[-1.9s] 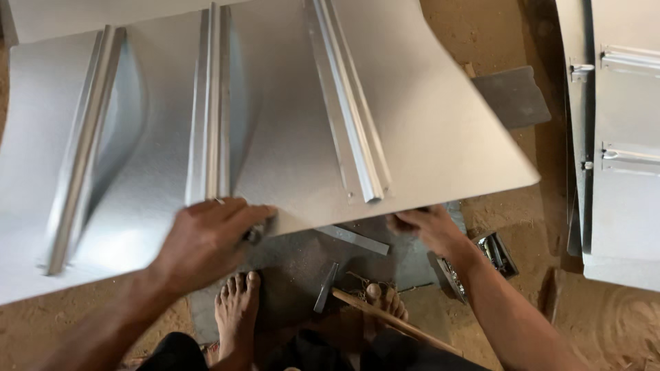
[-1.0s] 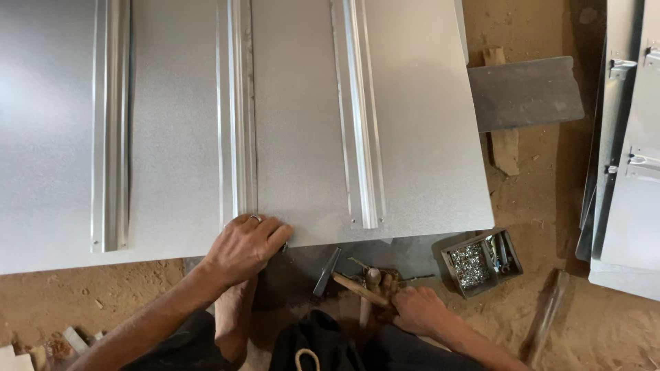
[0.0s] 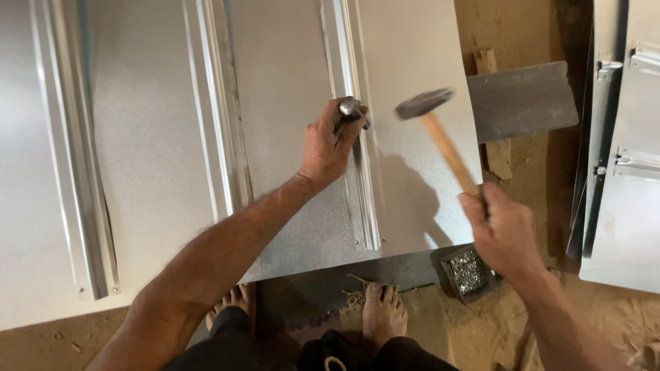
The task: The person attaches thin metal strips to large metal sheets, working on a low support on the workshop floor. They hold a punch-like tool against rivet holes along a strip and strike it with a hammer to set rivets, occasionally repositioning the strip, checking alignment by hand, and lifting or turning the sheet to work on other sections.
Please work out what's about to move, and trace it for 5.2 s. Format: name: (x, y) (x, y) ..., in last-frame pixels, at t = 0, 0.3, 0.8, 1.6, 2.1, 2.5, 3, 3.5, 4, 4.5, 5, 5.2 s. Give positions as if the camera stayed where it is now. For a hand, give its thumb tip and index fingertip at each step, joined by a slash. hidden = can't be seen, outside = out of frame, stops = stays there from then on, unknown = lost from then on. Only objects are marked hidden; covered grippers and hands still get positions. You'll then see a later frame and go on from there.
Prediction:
large metal sheet with three ribs: (219, 129) (219, 129) (219, 129) (219, 129) (219, 129) (219, 129) (216, 129) (211, 131) (227, 88) (219, 142) (218, 143) (213, 134)
wooden-handled hammer: (447, 149) (606, 150) (460, 148) (572, 204) (640, 126) (421, 186) (363, 313) (374, 319) (374, 319) (366, 305) (394, 241) (387, 170)
steel rivet punch: (350, 113) (363, 121) (346, 109) (330, 127) (330, 135) (330, 135) (294, 206) (250, 294) (171, 266) (280, 290) (280, 282) (279, 280)
left hand: (361, 116)/(360, 106) (372, 128)/(368, 113) (355, 116)/(357, 108) (336, 127)/(341, 122) (336, 138)/(338, 129) (336, 140)/(339, 130) (290, 272)/(297, 238) (253, 257)/(265, 255) (174, 226)/(193, 207) (270, 266)/(285, 258) (269, 265)/(284, 258) (275, 265)/(282, 260)
right hand: (468, 199)/(469, 210) (511, 208)/(509, 213) (483, 204)/(478, 211) (510, 244)/(501, 251) (556, 210)/(540, 200) (437, 227)/(444, 239) (402, 306)/(395, 299) (386, 247)/(387, 250) (340, 123)/(344, 115) (382, 318)/(394, 302) (418, 269)/(424, 263) (407, 202)/(416, 196)

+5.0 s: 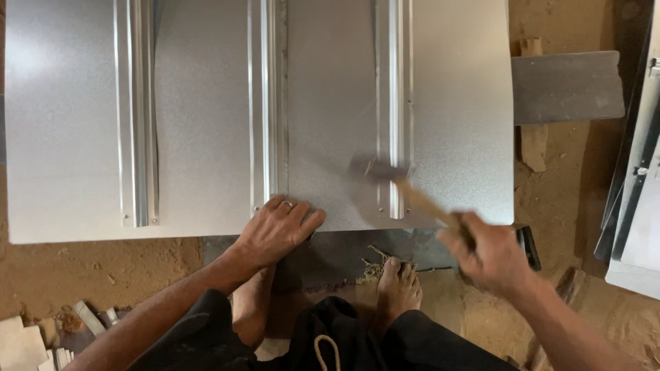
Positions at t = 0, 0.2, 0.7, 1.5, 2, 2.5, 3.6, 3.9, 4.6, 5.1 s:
large metal sheet with three ribs: (263, 101) (260, 92) (260, 96) (260, 96) (256, 90) (266, 93) (165, 86) (239, 102) (224, 94) (224, 94)
wooden-handled hammer: (425, 204) (428, 130) (495, 89) (571, 174) (371, 292) (389, 289) (389, 289) (382, 278) (308, 118) (310, 79)
steel rivet punch: (308, 236) (307, 234) (380, 79) (351, 57) (257, 193) (262, 237) (236, 214) (265, 247) (250, 57) (277, 78)
left hand: (299, 220)/(315, 213) (305, 219)/(311, 216) (380, 91)/(375, 84) (356, 61)/(354, 51) (272, 205)/(265, 174) (254, 219)/(273, 201) (203, 192)/(218, 178) (256, 232)/(272, 215) (252, 61)/(253, 49) (284, 81)/(282, 72)
right hand: (445, 236)/(451, 232) (443, 167)/(451, 165) (503, 146)/(503, 158) (493, 165)/(485, 171) (417, 297)/(413, 292) (409, 283)/(419, 285) (343, 136)/(355, 126) (401, 290)/(404, 276) (341, 155)/(353, 167) (359, 125)/(369, 143)

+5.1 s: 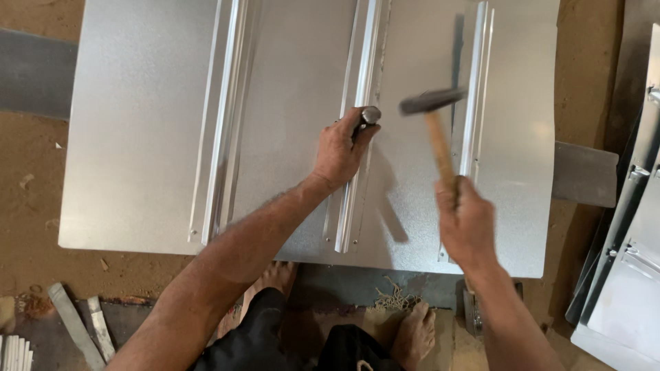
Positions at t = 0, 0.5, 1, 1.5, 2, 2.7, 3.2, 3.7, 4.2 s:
large metal sheet with three ribs: (322, 124) (322, 124) (322, 124) (325, 127) (312, 130) (301, 148) (322, 147) (322, 139) (322, 139)
wooden-handled hammer: (440, 149) (521, 126) (407, 250) (380, 316) (379, 323) (379, 323) (378, 327) (367, 158) (534, 206)
steel rivet punch: (366, 121) (347, 103) (340, 99) (281, 254) (297, 239) (290, 266) (285, 275) (288, 241) (340, 118)
left hand: (373, 125)/(371, 117) (355, 112)/(356, 107) (350, 107)/(348, 105) (277, 247)/(282, 238) (270, 198)/(272, 210) (266, 235)/(271, 240) (275, 256)/(277, 255) (299, 236)/(290, 242) (342, 128)/(338, 118)
right hand: (443, 185)/(440, 200) (509, 184)/(491, 205) (414, 272)/(419, 280) (383, 299)/(375, 296) (370, 195)/(369, 188) (382, 219)/(386, 204) (388, 333)/(400, 324) (382, 184)/(393, 199) (536, 194)/(497, 202)

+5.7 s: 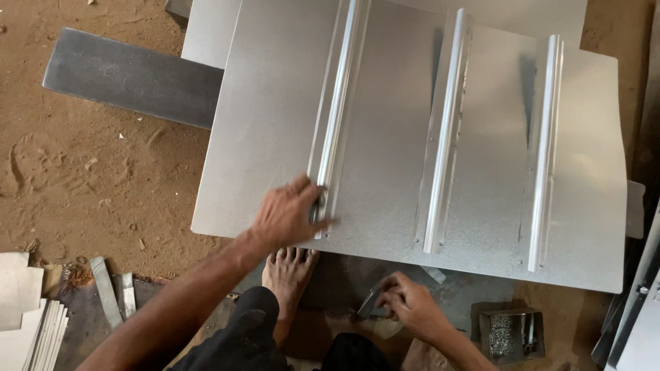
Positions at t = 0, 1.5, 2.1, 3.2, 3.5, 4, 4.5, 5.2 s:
large metal sheet with three ribs: (423, 139) (419, 138) (418, 133) (418, 133) (418, 133) (404, 131) (350, 54) (407, 145)
wooden-handled hammer: (376, 304) (409, 315) (381, 148) (385, 184) (383, 331) (368, 311) (368, 311) (395, 319)
steel rivet punch: (319, 205) (318, 248) (324, 106) (312, 101) (323, 203) hidden hidden hidden
left hand: (328, 223)/(324, 190) (317, 254)/(314, 242) (336, 112)/(333, 106) (311, 96)/(317, 97) (335, 222)/(326, 192) (306, 218)/(303, 216) (337, 130)/(368, 137) (301, 235)/(305, 232)
right hand: (390, 296)/(384, 294) (424, 338)/(433, 326) (395, 177)/(398, 184) (401, 220)/(413, 229) (412, 326)/(413, 325) (354, 256)/(355, 261) (337, 144)/(335, 141) (412, 337)/(422, 329)

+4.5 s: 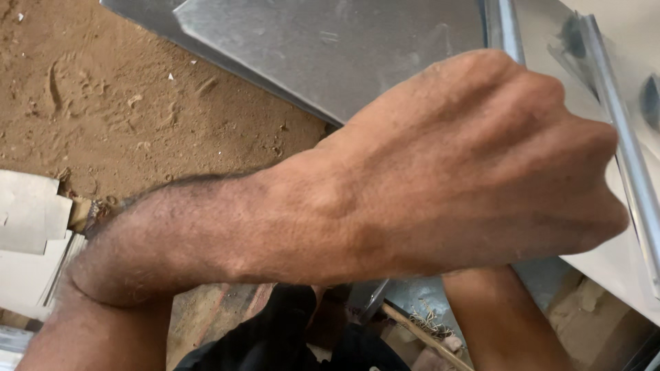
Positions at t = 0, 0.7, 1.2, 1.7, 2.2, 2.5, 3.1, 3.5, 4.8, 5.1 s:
large metal sheet with three ribs: (495, 62) (498, 169) (501, 155) (501, 155) (501, 155) (501, 155) (501, 155) (468, 156) (434, 168) (403, 144)
wooden-handled hammer: (418, 332) (416, 331) (441, 151) (649, 156) outside (431, 266) (395, 342) (400, 343) (420, 339) (398, 354)
steel rivet punch: hidden hidden (356, 105) (412, 107) (365, 62) (365, 124) (210, 150) hidden (427, 343) (408, 301)
left hand: (487, 165)/(536, 190) (346, 231)/(352, 229) (368, 102)/(373, 107) (412, 117)/(415, 102) (367, 64)/(367, 62) (380, 150)/(369, 127) (225, 180)/(214, 158) (421, 271)/(447, 262) (436, 307)/(449, 314) (408, 297)/(420, 293)
right hand: (411, 146)/(405, 140) (426, 349)/(435, 342) (441, 185)/(446, 194) (525, 187)/(514, 201) (566, 202)/(531, 202) (451, 285)/(456, 299) (427, 350)/(419, 349) (447, 343)/(443, 342) (448, 338)/(450, 323) outside/(433, 369)

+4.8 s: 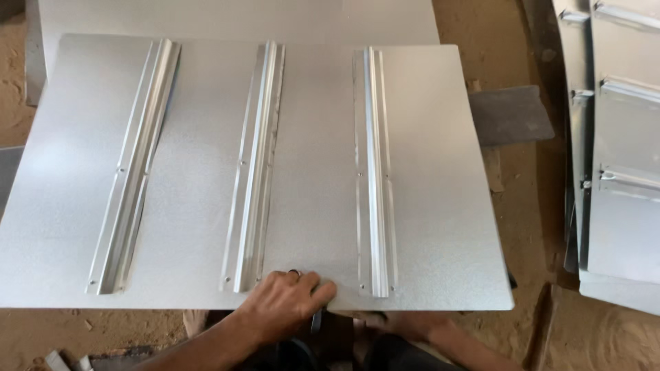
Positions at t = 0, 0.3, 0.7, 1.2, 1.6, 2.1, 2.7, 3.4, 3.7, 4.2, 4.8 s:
large metal sheet with three ribs: (258, 170) (251, 164) (252, 166) (252, 166) (252, 166) (252, 166) (252, 166) (252, 166) (252, 166) (252, 162) (268, 126)
wooden-handled hammer: (361, 315) (365, 341) (435, 183) (468, 56) (416, 66) (416, 126) (571, 60) (497, 55) (413, 266) (363, 316) (346, 314)
steel rivet punch: (318, 318) (316, 290) (338, 147) (375, 90) (379, 94) (349, 78) (343, 98) (345, 98) (341, 107) (313, 301) (306, 192)
left hand: (312, 282)/(326, 280) (315, 286)/(323, 276) (348, 145)/(349, 144) (381, 94)/(381, 85) (380, 94)/(379, 85) (352, 73)/(354, 75) (348, 96)/(348, 91) (348, 99)/(349, 95) (351, 109)/(350, 108) (307, 277)/(319, 267) (281, 194)/(304, 187)
right hand: (381, 298)/(384, 283) (401, 346)/(404, 335) (446, 230)/(446, 232) (481, 134)/(481, 139) (454, 140)/(453, 143) (438, 190)/(441, 203) (519, 175)/(504, 185) (461, 156)/(458, 168) (425, 295)/(432, 302) (411, 323)/(406, 311) (403, 186)/(411, 171)

